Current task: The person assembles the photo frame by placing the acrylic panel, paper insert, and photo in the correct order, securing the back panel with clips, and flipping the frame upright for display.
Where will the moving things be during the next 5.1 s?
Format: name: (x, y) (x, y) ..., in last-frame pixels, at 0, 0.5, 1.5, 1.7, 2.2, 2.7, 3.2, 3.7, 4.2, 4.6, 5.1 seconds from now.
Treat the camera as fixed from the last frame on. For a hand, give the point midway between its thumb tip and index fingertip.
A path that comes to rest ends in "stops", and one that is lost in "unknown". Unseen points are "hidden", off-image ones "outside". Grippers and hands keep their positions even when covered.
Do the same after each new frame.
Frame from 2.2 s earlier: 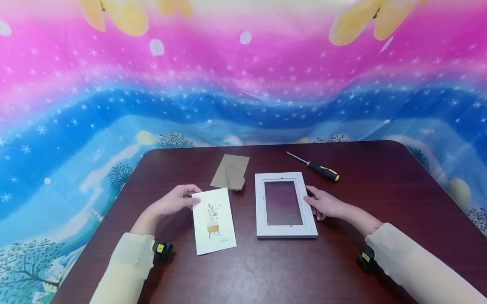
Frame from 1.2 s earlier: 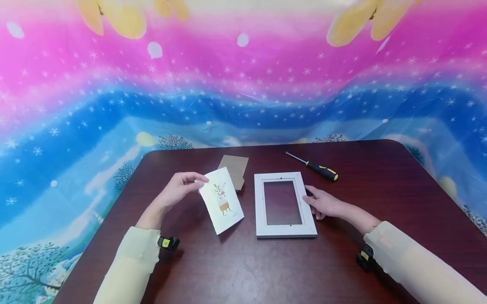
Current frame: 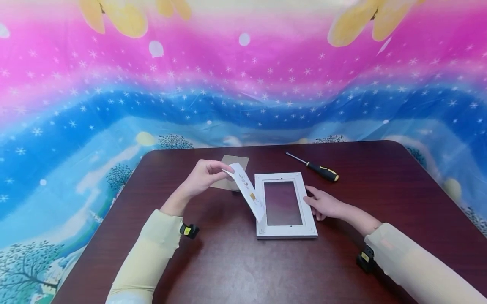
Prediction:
white photo card with plant illustration: (247, 191) (253, 193) (266, 190) (270, 190) (277, 196) (281, 200) stops
left hand: (234, 174) (240, 170) (267, 161) (273, 162) (286, 169) (291, 174) (293, 179) stops

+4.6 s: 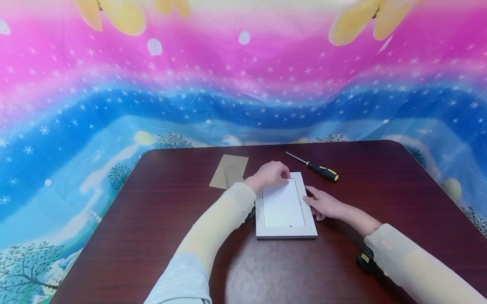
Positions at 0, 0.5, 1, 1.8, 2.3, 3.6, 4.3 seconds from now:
left hand: (292, 181) (292, 181) (291, 181) (290, 176) (285, 177) (248, 178) (229, 165)

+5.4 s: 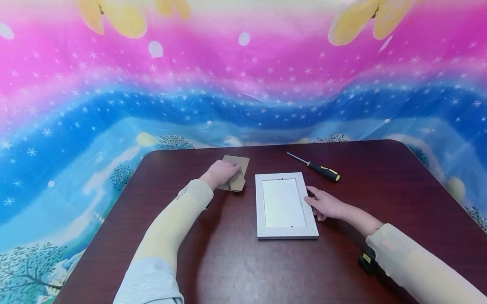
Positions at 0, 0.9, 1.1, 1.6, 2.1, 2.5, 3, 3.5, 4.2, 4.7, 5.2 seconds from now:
brown back panel with stand: (231, 173) (231, 173) (231, 173) (230, 174) (230, 173) (229, 174) (232, 172) (240, 174) (253, 179) (264, 183) (272, 187)
left hand: (234, 174) (235, 174) (235, 175) (234, 173) (234, 168) (231, 170) (231, 167) (239, 168) (255, 178) (265, 181) (274, 185)

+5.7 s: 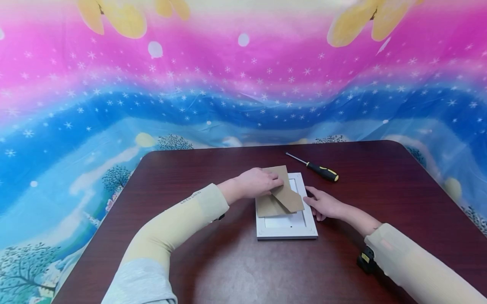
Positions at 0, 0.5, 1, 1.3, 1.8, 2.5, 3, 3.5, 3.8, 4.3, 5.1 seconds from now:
brown back panel with stand: (275, 192) (278, 195) (280, 197) (280, 198) (281, 200) stops
left hand: (278, 189) (281, 193) (284, 195) (285, 197) stops

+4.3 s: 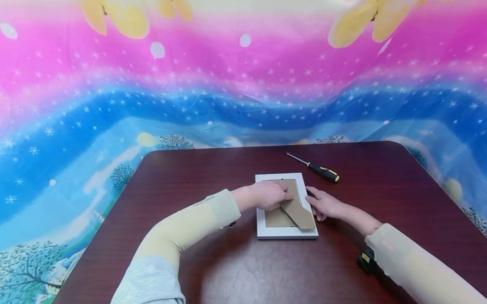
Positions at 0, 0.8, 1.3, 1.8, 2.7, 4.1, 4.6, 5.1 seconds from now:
left hand: (288, 202) (288, 200) (268, 169) (266, 181) stops

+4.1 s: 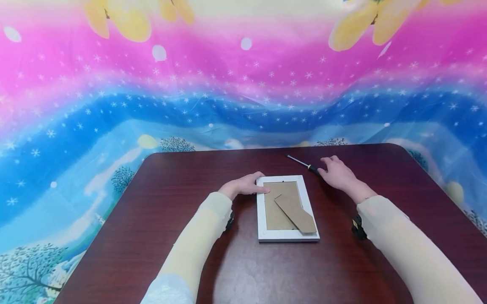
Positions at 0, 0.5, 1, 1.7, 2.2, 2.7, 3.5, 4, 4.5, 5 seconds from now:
black and yellow screwdriver: (314, 170) (315, 170) (315, 170) (314, 170) (315, 169) (320, 166) (334, 165) (339, 176) (343, 193) (344, 202)
right hand: (324, 165) (321, 168) (320, 169) (321, 171) (321, 171) (326, 168) (339, 167) (341, 176) (343, 192) (343, 202)

